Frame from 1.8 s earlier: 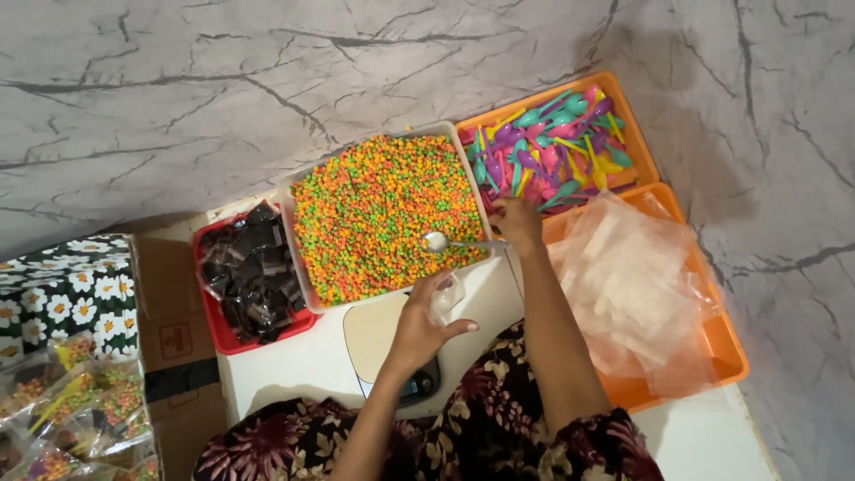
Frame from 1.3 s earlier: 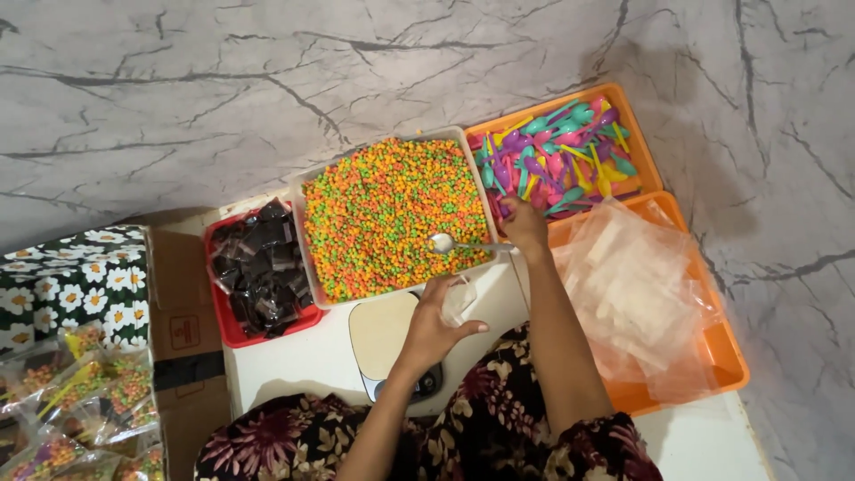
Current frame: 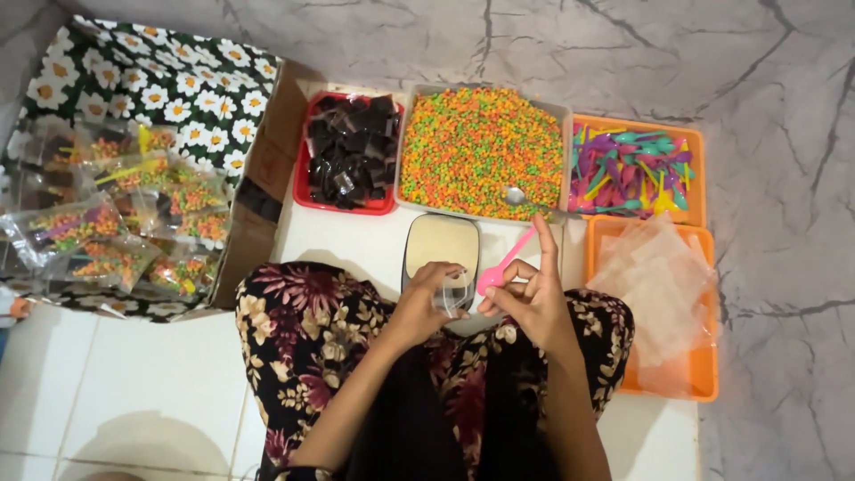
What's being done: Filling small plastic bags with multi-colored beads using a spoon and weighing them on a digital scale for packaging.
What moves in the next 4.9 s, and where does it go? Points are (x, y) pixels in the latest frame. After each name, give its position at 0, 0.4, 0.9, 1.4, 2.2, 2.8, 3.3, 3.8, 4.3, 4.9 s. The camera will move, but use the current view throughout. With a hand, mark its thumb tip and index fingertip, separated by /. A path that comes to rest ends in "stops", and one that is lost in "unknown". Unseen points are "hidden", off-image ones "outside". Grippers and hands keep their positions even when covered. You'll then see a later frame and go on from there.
small clear plastic bag: (454, 295) (438, 298) (424, 301) (428, 268) (448, 232) (460, 204) (480, 187) (460, 184) (445, 199) (481, 174)
pink plastic spoon: (505, 262) (439, 285) (433, 274) (427, 265) (447, 231) hidden hidden hidden hidden hidden
metal spoon: (534, 204) (534, 204) (534, 204) (534, 204) (525, 195) (519, 183) (527, 172) (564, 163) (514, 198) (526, 159)
left hand: (468, 318)/(464, 270) (458, 316)/(446, 260) (441, 326)/(435, 266) (453, 291)/(441, 243) (470, 253)/(456, 205) (482, 227)/(464, 171) (495, 210)/(483, 159) (481, 202)/(467, 155) (470, 227)/(449, 168) (494, 199)/(480, 140)
right hand: (490, 291)/(540, 217) (453, 288)/(457, 265) (424, 278)/(419, 280) (555, 234)/(568, 219) (541, 189)/(537, 191) (555, 180)/(560, 168) (562, 161)/(576, 133) (596, 161)/(613, 138) (539, 191)/(548, 179) (558, 147)/(574, 117)

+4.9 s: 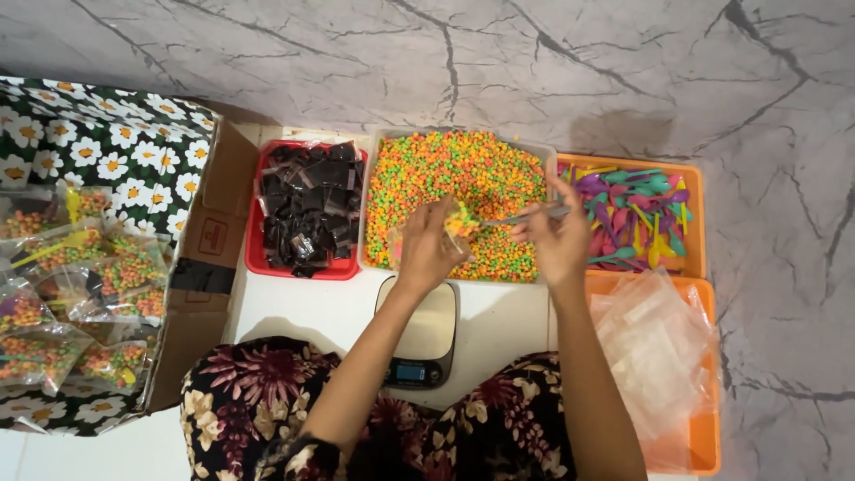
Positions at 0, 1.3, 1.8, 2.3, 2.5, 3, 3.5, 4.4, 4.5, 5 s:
small clear plastic bag: (456, 234) (447, 236) (458, 231) (416, 248) (413, 253) (433, 242) (458, 220) (420, 322) (398, 332) (402, 360)
pink plastic spoon: hidden hidden hidden (416, 250) (415, 255) hidden hidden (421, 320) (418, 328) (404, 361)
metal spoon: (502, 222) (509, 217) (490, 228) (536, 256) (525, 260) (515, 234) (527, 218) (516, 249) stops
left hand: (471, 260)/(452, 197) (470, 263)/(442, 206) (469, 256)/(459, 201) (401, 232)/(420, 192) (381, 226)/(424, 198) (455, 269)/(439, 208) (478, 247)/(456, 189) (427, 272)/(439, 249) (406, 269)/(424, 242) (319, 309)/(319, 278)
right hand: (537, 210)/(554, 176) (565, 205)/(574, 186) (504, 229)/(504, 196) (557, 257)/(565, 242) (555, 258)/(558, 246) (568, 237)/(572, 224) (586, 221)/(592, 202) (459, 285)/(447, 258) (445, 293)/(428, 275) (462, 314)/(463, 306)

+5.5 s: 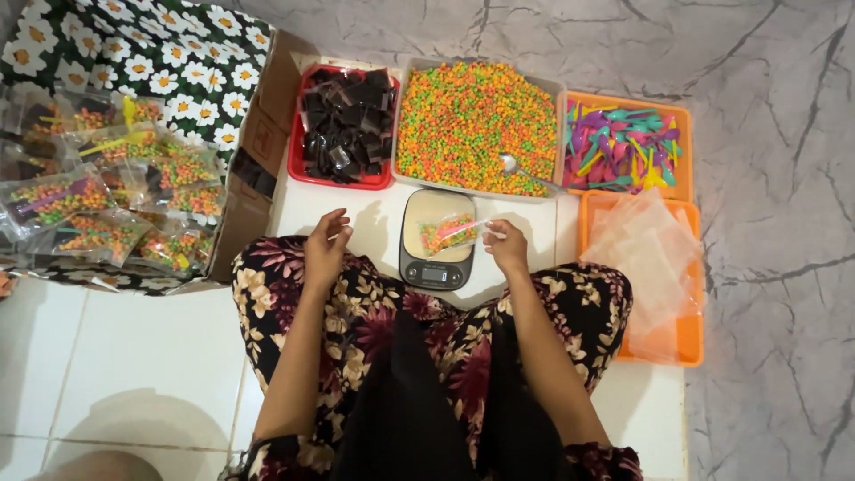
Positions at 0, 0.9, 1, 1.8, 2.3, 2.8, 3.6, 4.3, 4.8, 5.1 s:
small clear plastic bag: (452, 234) (448, 229) (448, 229) (441, 229) (380, 160) (328, 110) (322, 106) (337, 116) (350, 137) (353, 174)
small dark brown sachet: hidden hidden hidden hidden hidden hidden hidden (347, 152) (338, 131) (383, 164)
left hand: (351, 231)/(345, 210) (365, 240)/(368, 216) (372, 235)/(364, 208) (374, 236)/(365, 209) (359, 220)/(356, 202) (345, 172)/(342, 164) (365, 164)/(359, 161) (357, 148)/(351, 153) (346, 130)/(342, 131) (374, 165)/(371, 153)
right hand: (485, 235)/(486, 225) (517, 217)/(521, 208) (513, 218)/(516, 208) (477, 240)/(480, 233) (443, 188)/(441, 183) (411, 160)/(408, 153) (403, 156)/(397, 150) (400, 160)/(398, 154) (397, 171)/(395, 166) (403, 192)/(403, 188)

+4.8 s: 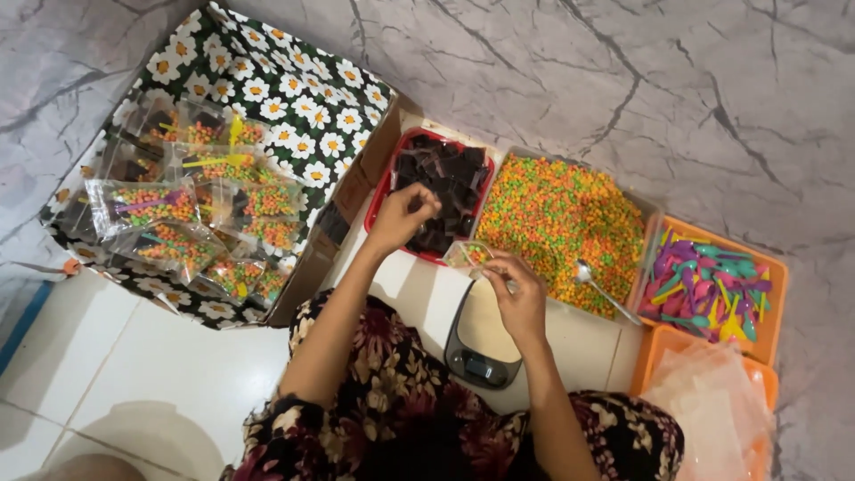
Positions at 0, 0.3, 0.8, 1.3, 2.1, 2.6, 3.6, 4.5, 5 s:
small clear plastic bag: (469, 257) (468, 300) (498, 382) (528, 395) (494, 376) (495, 383) (472, 392) (477, 386) (495, 411)
small dark brown sachet: (430, 210) (483, 275) (493, 336) (513, 352) (484, 342) (486, 350) (476, 353) hidden hidden
left hand: (438, 211)/(434, 210) (473, 274)/(473, 261) (502, 321)/(509, 312) (519, 345)/(523, 338) (479, 333)/(472, 288) (482, 352)/(488, 308) (475, 355)/(488, 326) (490, 376)/(495, 340) (499, 378)/(503, 361)
right hand: (483, 269)/(483, 264) (487, 296)/(489, 293) (497, 339)/(501, 335) (513, 347)/(524, 344) (494, 353)/(493, 363) (494, 355)/(493, 366) (487, 366)/(485, 342) (496, 373)/(495, 352) (507, 374)/(516, 370)

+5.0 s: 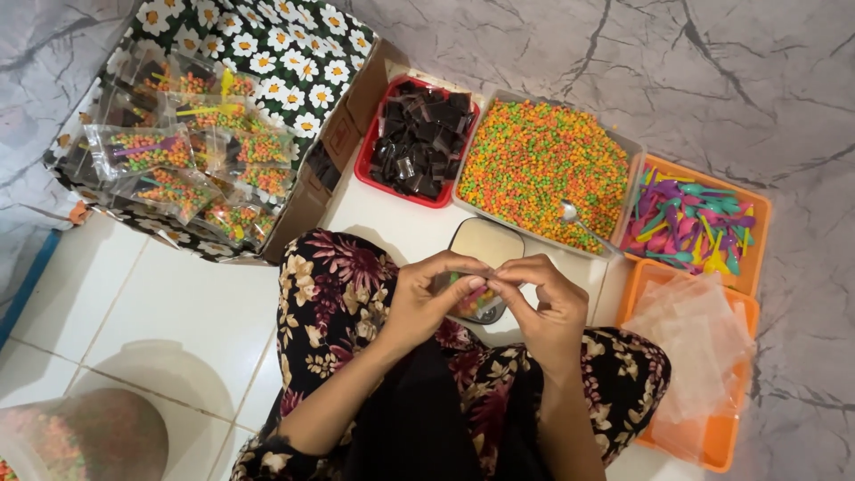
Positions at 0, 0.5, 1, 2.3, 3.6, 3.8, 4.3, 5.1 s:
small clear plastic bag: (474, 294) (478, 297) (472, 287) (211, 165) (224, 169) stops
pink plastic spoon: (477, 293) (475, 289) (474, 286) (209, 166) hidden hidden (223, 168) (223, 168)
small clear plastic bag: hidden hidden hidden hidden hidden hidden (681, 347) (638, 314)
left hand: (483, 286)/(486, 272) (486, 286)/(483, 272) (477, 279)/(477, 263) (173, 164)/(172, 146) (369, 230)/(369, 233) (357, 230)/(361, 227) (373, 239)/(371, 234) (505, 291)/(522, 262)
right hand: (489, 280)/(498, 274) (491, 284)/(504, 277) (492, 278)/(513, 256) (537, 270)/(542, 261) (592, 259)/(598, 247) (706, 318)/(719, 309) (676, 342)/(717, 337) (664, 298)/(683, 290)

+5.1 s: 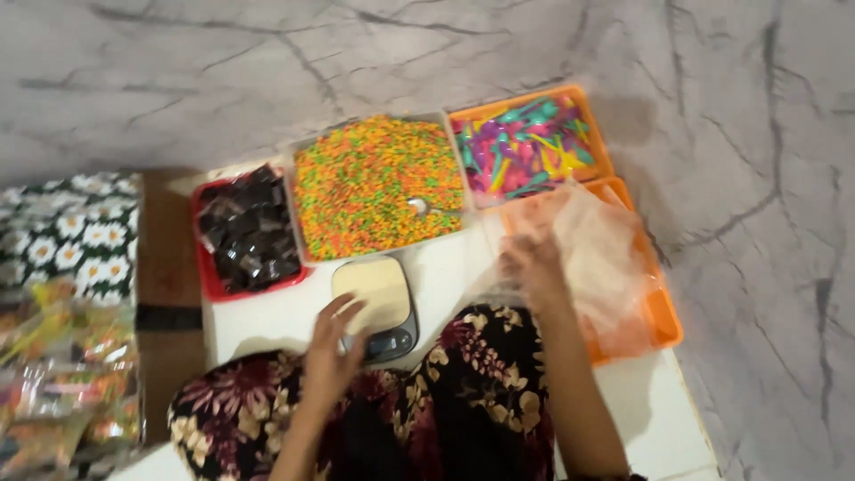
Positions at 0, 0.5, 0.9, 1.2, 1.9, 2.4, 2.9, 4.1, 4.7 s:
small clear plastic bag: (501, 274) (364, 310) (312, 341) (304, 344) (338, 359) (389, 292) (410, 258) (406, 270) (376, 306)
purple plastic spoon: hidden hidden hidden hidden hidden hidden hidden (414, 261) (367, 306)
left hand: (367, 336)/(361, 304) (348, 331)/(299, 291) (332, 346)/(285, 308) (323, 346)/(285, 314) (361, 388)/(359, 314) (411, 308)/(398, 266) (434, 272)/(411, 235) (421, 291)/(409, 243) (394, 319)/(376, 278)
right hand: (509, 248)/(524, 228) (412, 282)/(405, 265) (312, 336)/(291, 331) (301, 355)/(304, 356) (342, 378)/(357, 368) (434, 264)/(426, 255) (519, 179)/(524, 172) (439, 243)/(435, 250) (375, 297)/(371, 300)

